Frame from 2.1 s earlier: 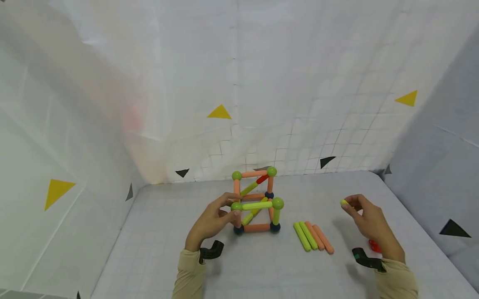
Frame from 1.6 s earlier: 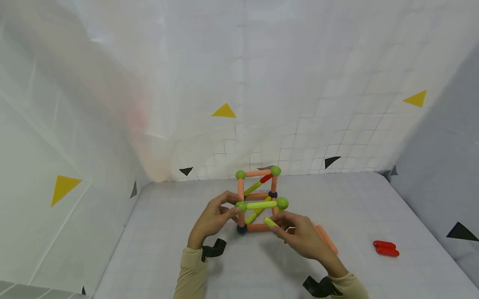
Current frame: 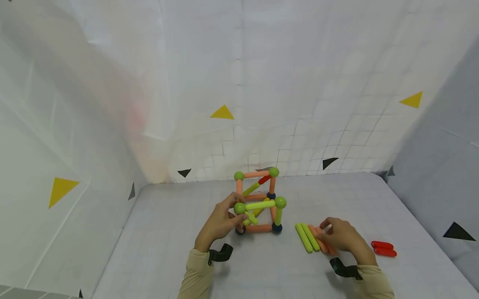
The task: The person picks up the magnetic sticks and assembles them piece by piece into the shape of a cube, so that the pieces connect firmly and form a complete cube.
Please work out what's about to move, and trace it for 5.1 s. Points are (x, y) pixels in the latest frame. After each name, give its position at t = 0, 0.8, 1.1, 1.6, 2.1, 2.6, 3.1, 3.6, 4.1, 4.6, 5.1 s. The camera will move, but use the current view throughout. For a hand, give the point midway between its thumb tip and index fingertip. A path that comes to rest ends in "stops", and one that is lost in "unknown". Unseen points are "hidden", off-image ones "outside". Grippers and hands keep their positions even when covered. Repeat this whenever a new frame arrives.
short lime green magnetic stick: (251, 218) (252, 218) (252, 218) (251, 217) (250, 215) (249, 215) (250, 215) (249, 215) (244, 208) hidden hidden
long orange magnetic stick: (324, 238) (285, 232) (269, 231) (264, 227) (263, 223) (261, 222) (264, 222) (264, 222) (259, 220) (239, 207) hidden
left hand: (252, 211) (254, 212) (253, 211) (254, 211) (253, 212) (253, 212) (254, 211) (242, 218) (241, 218) (234, 200) (261, 197)
right hand: (323, 233) (284, 230) (266, 229) (263, 225) (263, 221) (262, 220) (274, 219) (280, 225) (274, 232) (256, 231) (303, 229)

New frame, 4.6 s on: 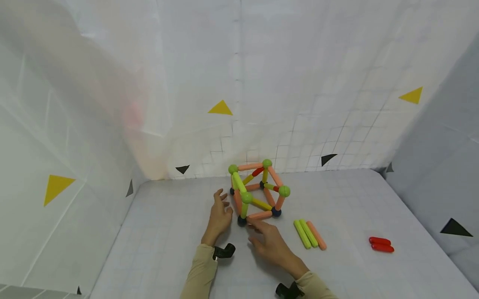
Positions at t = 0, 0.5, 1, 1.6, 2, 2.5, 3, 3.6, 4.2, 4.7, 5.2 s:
long lime green magnetic stick: (302, 234) (302, 233) (294, 225) (278, 198) (258, 199) stops
left hand: (232, 197) (260, 194) (253, 198) (250, 200) (250, 200) (254, 199) stops
right hand: (255, 227) (301, 226) (295, 229) (280, 198) (261, 199) (270, 189) (281, 192) (274, 196) (280, 193) (280, 194) (299, 195)

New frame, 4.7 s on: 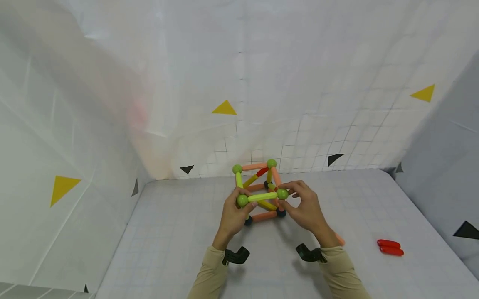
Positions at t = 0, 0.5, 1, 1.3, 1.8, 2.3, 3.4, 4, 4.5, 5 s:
long lime green magnetic stick: (319, 232) (319, 232) (319, 232) (319, 232) (312, 229) (307, 225) (257, 210) stops
long orange magnetic stick: (339, 238) (339, 238) (330, 232) (331, 235) (332, 243) (335, 245) stops
right hand: (284, 195) (304, 195) (327, 232) (329, 235) (325, 233) (319, 226) (270, 212) (297, 213) (384, 236) unknown

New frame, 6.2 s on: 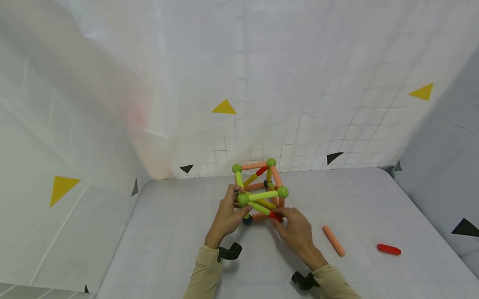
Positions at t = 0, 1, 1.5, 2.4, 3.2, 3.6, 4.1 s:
right hand: (277, 217) (277, 209) (278, 210) (277, 210) (274, 210) (273, 209) (293, 202)

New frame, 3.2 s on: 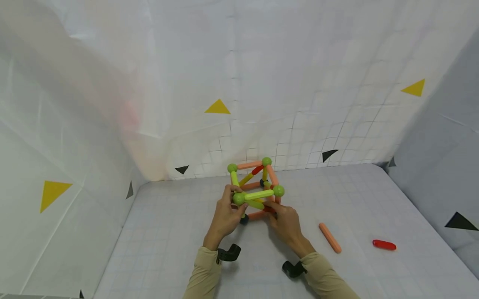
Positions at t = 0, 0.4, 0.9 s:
right hand: (270, 209) (269, 208) (289, 200)

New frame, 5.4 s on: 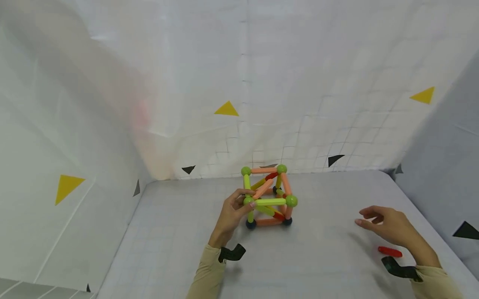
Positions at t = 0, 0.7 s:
short red magnetic stick: (390, 252) (378, 241)
right hand: (363, 218) (377, 245)

